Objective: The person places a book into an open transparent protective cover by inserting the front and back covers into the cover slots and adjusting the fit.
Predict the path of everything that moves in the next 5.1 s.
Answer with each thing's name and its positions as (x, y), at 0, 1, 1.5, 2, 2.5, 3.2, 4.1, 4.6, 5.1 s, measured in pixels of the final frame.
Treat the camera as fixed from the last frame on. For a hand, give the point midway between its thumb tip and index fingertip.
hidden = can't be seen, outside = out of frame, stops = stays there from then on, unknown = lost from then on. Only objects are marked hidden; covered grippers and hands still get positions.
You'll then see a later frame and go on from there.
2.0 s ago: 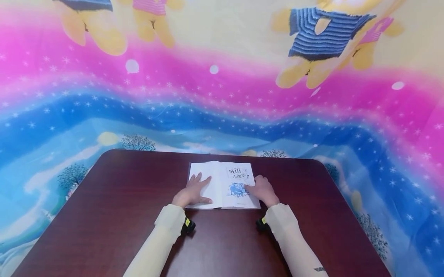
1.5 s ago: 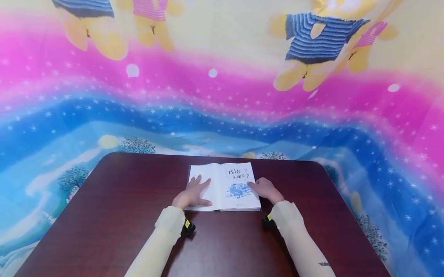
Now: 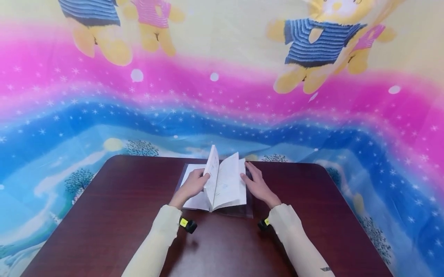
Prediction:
yellow paperback book: (216, 185) (210, 187) (210, 188) (205, 187) (202, 186) (198, 185) (195, 189) stops
left hand: (213, 172) (180, 186) (189, 184) (232, 181) (235, 179) (229, 184) (223, 188) stops
right hand: (244, 169) (240, 182) (237, 183) (233, 182) (231, 182) (229, 198) (234, 199) (235, 198) unknown

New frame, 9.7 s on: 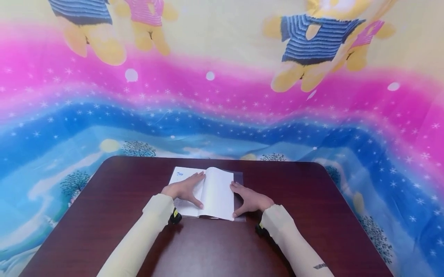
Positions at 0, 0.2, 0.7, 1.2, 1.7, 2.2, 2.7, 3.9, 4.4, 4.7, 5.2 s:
yellow paperback book: (202, 193) (203, 193) (205, 195) (206, 195) (207, 196) (208, 197) (208, 197) (212, 197) stops
left hand: (207, 190) (207, 191) (212, 192) (213, 194) (216, 196) (217, 197) (217, 197) (223, 194) (224, 197) stops

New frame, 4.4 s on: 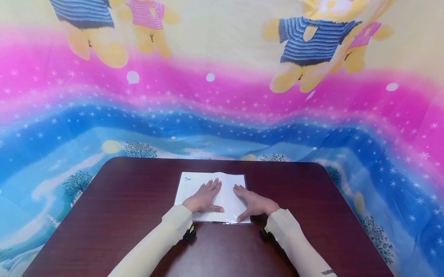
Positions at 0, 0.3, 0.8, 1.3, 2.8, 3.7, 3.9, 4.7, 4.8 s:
right hand: (236, 205) (237, 205) (236, 201) (253, 188) unknown

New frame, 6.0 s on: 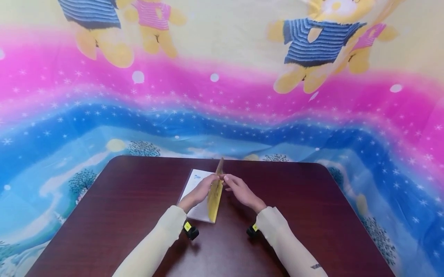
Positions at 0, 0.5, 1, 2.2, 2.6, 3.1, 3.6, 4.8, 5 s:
yellow paperback book: (207, 194) (203, 193) (202, 196) (224, 196) (225, 196) (224, 194) (220, 190) (226, 178) (228, 178)
transparent plastic book cover: (209, 195) (203, 193) (202, 196) (224, 196) (225, 196) (224, 194) (220, 190) (226, 178) (228, 178)
left hand: (222, 176) (204, 175) (194, 189) (220, 199) (221, 198) (233, 198) (233, 197) (215, 173) (215, 176)
right hand: (224, 177) (214, 191) (208, 203) (243, 188) (242, 188) (238, 184) (232, 177) (242, 176) (244, 174)

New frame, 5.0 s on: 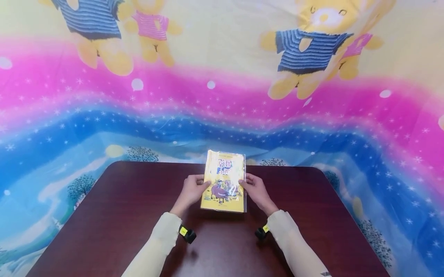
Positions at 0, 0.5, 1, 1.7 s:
yellow paperback book: (225, 182) (227, 187) (227, 190) (229, 193)
transparent plastic book cover: (225, 182) (227, 187) (227, 190) (229, 193)
left hand: (212, 180) (213, 186) (214, 190) (215, 194)
right hand: (240, 178) (246, 180) (245, 185) (245, 191)

